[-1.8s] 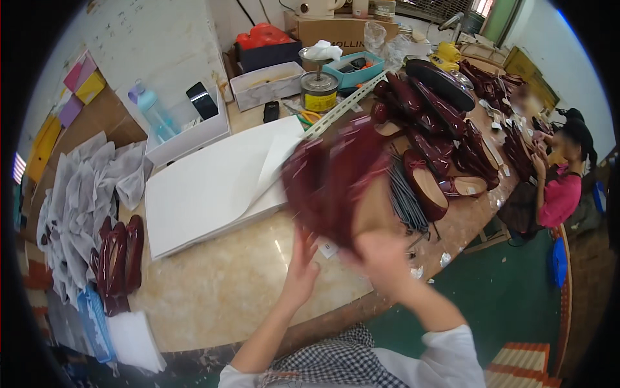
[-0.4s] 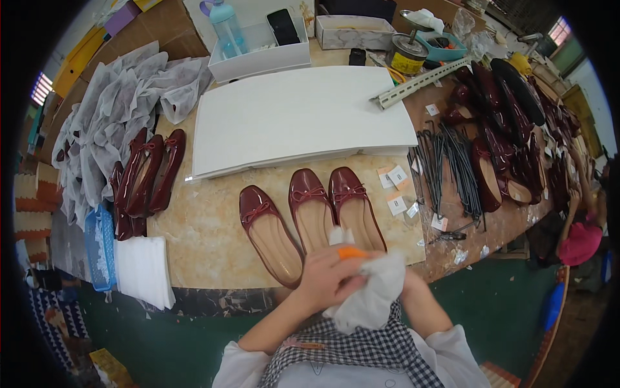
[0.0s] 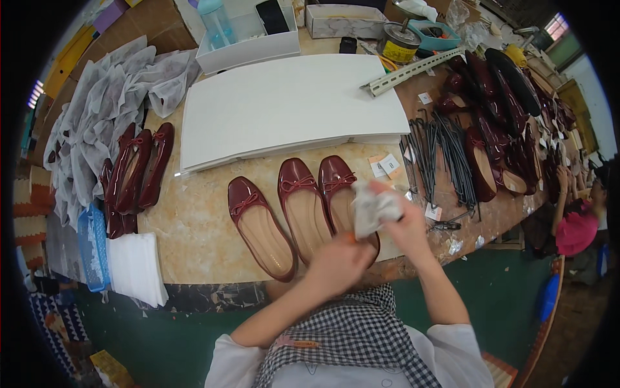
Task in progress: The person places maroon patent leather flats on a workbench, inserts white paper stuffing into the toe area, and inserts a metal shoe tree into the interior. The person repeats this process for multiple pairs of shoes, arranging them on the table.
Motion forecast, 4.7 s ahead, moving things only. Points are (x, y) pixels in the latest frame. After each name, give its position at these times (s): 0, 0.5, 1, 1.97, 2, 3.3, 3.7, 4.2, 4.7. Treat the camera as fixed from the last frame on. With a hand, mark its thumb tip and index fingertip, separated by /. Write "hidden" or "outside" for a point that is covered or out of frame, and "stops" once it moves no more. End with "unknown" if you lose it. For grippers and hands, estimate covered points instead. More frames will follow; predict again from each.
white stuffing paper: (374, 209) (347, 195) (340, 191) stops
white stuffing paper: hidden (299, 108) (283, 97) (308, 222) (303, 208) (295, 193) stops
white stuffing paper: hidden hidden hidden (290, 113) (290, 113) (287, 242) (273, 244) (245, 208) (243, 208)
left hand: (368, 251)/(362, 242) (374, 268)/(361, 264) (269, 102)/(264, 87) (345, 266)/(333, 261) (346, 267)/(334, 263) (277, 240)/(267, 224) (284, 259)/(281, 248) (301, 262)/(294, 259) (246, 241)/(235, 223)
right hand: (366, 227)/(358, 202) (343, 193)/(348, 164) (371, 221)/(370, 201) (312, 217)/(310, 206) (307, 209)/(305, 197) (315, 228)/(313, 204) (277, 232)/(265, 218) (251, 199)/(244, 178) (431, 168)/(435, 158)

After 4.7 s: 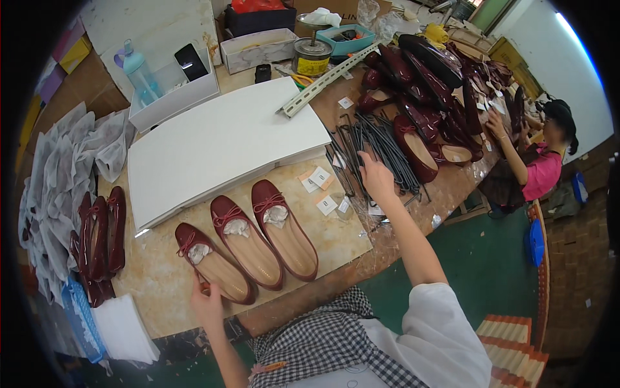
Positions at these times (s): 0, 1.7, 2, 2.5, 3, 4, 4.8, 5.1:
maroon patent flat: (215, 264) (206, 239) (200, 245) (218, 249) (177, 287) stops
maroon patent flat: (247, 242) (247, 242) (247, 242) (247, 242) (247, 243) (221, 237) (200, 267) (200, 267)
maroon patent flat: (285, 230) (285, 230) (285, 230) (285, 230) (285, 230) (285, 230) (291, 228) (274, 244)
white stuffing paper: (236, 228) (236, 228) (236, 228) (236, 228) (236, 228) (211, 219) hidden hidden
white stuffing paper: (200, 253) (201, 221) (195, 230) (211, 230) (196, 242) (167, 268) stops
dark shoe tree rod: (366, 160) (228, 241) (224, 245) (220, 253) (175, 291) stops
dark shoe tree rod: hidden hidden hidden hidden (378, 166) (239, 231) (199, 272) (199, 272)
dark shoe tree rod: hidden hidden hidden hidden hidden hidden (357, 158) (372, 190)
left hand: (210, 283)/(197, 269) (188, 271)/(195, 245) (190, 278)/(192, 249) (204, 277)/(214, 258) (240, 264)/(224, 247) (211, 268)/(211, 240) (278, 245)/(256, 222) (261, 257)/(282, 250)
right hand: (363, 167)/(365, 157) (251, 269)/(236, 252) (244, 273)/(233, 255) (244, 273)/(234, 256) (374, 165)/(384, 166) (256, 257)/(247, 237) (357, 161)/(360, 150) (361, 195)/(353, 194)

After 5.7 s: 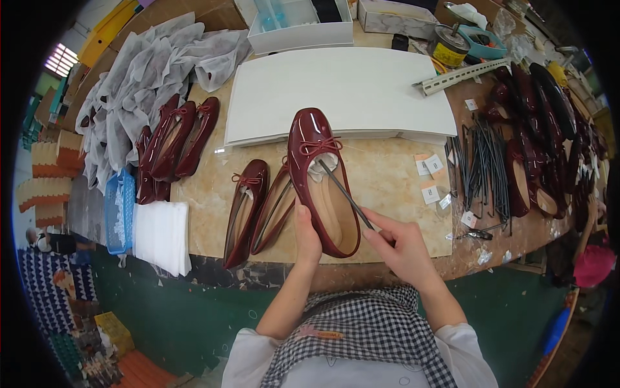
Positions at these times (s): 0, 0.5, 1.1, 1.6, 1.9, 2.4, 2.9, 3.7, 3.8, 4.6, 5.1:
maroon patent flat: (246, 213) (246, 213) (237, 178) hidden hidden hidden hidden hidden hidden (154, 123) (154, 123)
maroon patent flat: (274, 209) (274, 209) (268, 176) hidden hidden hidden hidden hidden hidden (162, 132) (162, 132)
maroon patent flat: (324, 182) (331, 197) (285, 210) hidden hidden hidden hidden hidden hidden (175, 143) (175, 143)
maroon patent flat: (517, 178) (517, 178) (517, 178) (521, 180) (485, 168) (350, 170) (327, 184) (308, 216) (305, 215) (302, 209) (302, 209)
maroon patent flat: (544, 201) (544, 201) (544, 201) (544, 201) (544, 201) (531, 200) (529, 217) (525, 234) (504, 231) (345, 197) (345, 197)
maroon patent flat: hidden hidden hidden hidden hidden hidden (565, 197) (550, 216) (544, 221) (385, 203) (385, 203)
white stuffing paper: hidden hidden hidden hidden hidden hidden hidden hidden (349, 96) (335, 92) (419, 256)
left hand: (297, 202)/(310, 183) (334, 218)/(326, 198) (250, 207)/(248, 190) (233, 89)/(231, 73) (457, 169)/(449, 156) (327, 167)/(333, 165) (312, 190)/(311, 186) (293, 225)/(295, 209) (292, 227)/(290, 217) (331, 93)/(323, 72) (396, 259)/(400, 243)
right hand: (368, 235)/(362, 208) (352, 224)/(352, 204) (392, 222)/(387, 204) (514, 207)/(522, 199) (505, 211)/(505, 193) (539, 187)/(545, 185) (548, 218)/(550, 214) (526, 228)/(532, 218) (507, 227)/(513, 218) (413, 221)/(421, 191) (402, 244)/(396, 214)

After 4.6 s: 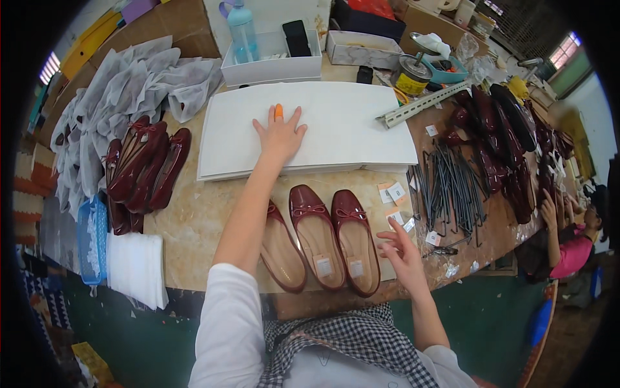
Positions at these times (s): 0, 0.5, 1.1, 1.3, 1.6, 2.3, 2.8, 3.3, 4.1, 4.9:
white stuffing paper: (305, 126) (389, 277) (349, 241) (345, 231) (352, 231) (357, 230) stops
white stuffing paper: hidden hidden hidden hidden hidden (314, 134) (310, 129) (353, 277) (303, 229) (311, 224)
white stuffing paper: hidden hidden hidden hidden hidden hidden hidden hidden (301, 131) (327, 137)
left hand: (301, 127)/(295, 107) (368, 282)/(372, 268) (377, 291)/(363, 269) (374, 293)/(360, 270) (375, 292)/(361, 267) (377, 291)/(362, 266) (297, 130)/(291, 108) (350, 274)/(350, 263) (352, 287)/(336, 266) (344, 184)/(336, 177)
right hand: (381, 246)/(388, 218) (373, 268)/(365, 241) (359, 245)/(355, 226) (353, 242)/(350, 214) (351, 219)/(353, 191) (354, 220)/(354, 202) (378, 249)/(382, 230) (359, 261)/(347, 240) (311, 239)/(304, 214) (394, 234)/(395, 214)

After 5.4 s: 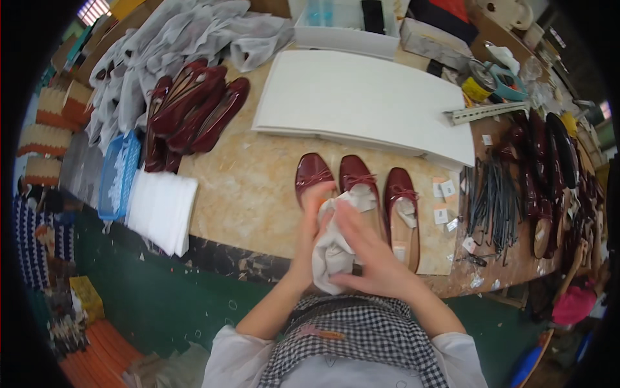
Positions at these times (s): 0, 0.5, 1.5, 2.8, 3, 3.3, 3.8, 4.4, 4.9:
maroon patent flat: (316, 191) (313, 211) (269, 197) (313, 199) (275, 203) (257, 205) stops
maroon patent flat: (361, 202) (361, 202) (361, 202) (361, 202) (361, 202) (358, 217) (340, 197) (328, 210) (296, 211)
white stuffing paper: (361, 198) (361, 198) (361, 198) (361, 198) (361, 198) (355, 202) (340, 181) (335, 188) hidden
white stuffing paper: (332, 247) (306, 201) (268, 172) (318, 171) hidden hidden hidden hidden hidden
dark shoe tree rod: hidden hidden (486, 214) (320, 201) (296, 203) (256, 206) stops
dark shoe tree rod: hidden hidden hidden hidden hidden (483, 219) (362, 203) (339, 208) (299, 214)
left hand: (331, 214)/(323, 184) (348, 267)/(342, 251) (255, 209)/(276, 196) (284, 209)/(310, 202) (263, 204)/(248, 189) (331, 221)/(324, 195) (330, 213)/(329, 193) (313, 214)/(327, 210) (376, 229)/(369, 205)
right hand: (347, 253)/(348, 203) (312, 210)/(306, 189) (481, 216)/(485, 218) (346, 237)/(344, 218) (470, 210)/(472, 206) (485, 208)/(490, 208) (382, 237)/(380, 216) (373, 233)/(372, 214) (480, 203)/(481, 199)

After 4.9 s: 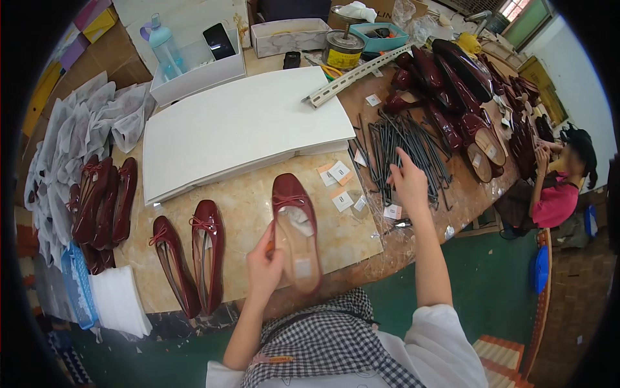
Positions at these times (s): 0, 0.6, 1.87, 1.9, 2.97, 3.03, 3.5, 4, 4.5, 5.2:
maroon patent flat: (296, 233) (232, 232) (220, 231) (221, 232) (216, 287) (223, 290) hidden hidden hidden hidden
maroon patent flat: (477, 155) (477, 155) (477, 155) (477, 155) (477, 155) (477, 155) (474, 156) (472, 156) (455, 154) (215, 275)
maroon patent flat: (485, 141) (485, 141) (485, 141) (485, 141) (485, 141) (485, 141) (484, 142) (483, 142) (484, 144) (253, 253)
white stuffing paper: (296, 219) (234, 212) (228, 218) (228, 218) hidden hidden hidden hidden hidden hidden
dark shoe tree rod: (397, 167) (351, 216) (243, 229) (244, 227) (229, 286) (233, 288) hidden hidden hidden hidden
left hand: (282, 243)/(271, 223) (211, 251)/(250, 234) (221, 252)/(228, 229) (222, 254)/(229, 230) (214, 284)/(205, 266) (219, 286)/(208, 270) (111, 188)/(104, 175) (133, 196)/(132, 177) (283, 242)/(282, 221) (216, 289)/(206, 276)
right hand: (388, 167)/(389, 162) (345, 232)/(341, 211) (270, 256)/(259, 245) (268, 253)/(260, 241) (336, 234)/(329, 221) (337, 236)/(331, 223) (341, 241)/(336, 229) (491, 151)/(499, 140) (477, 159)/(484, 150) (447, 168)/(447, 167)

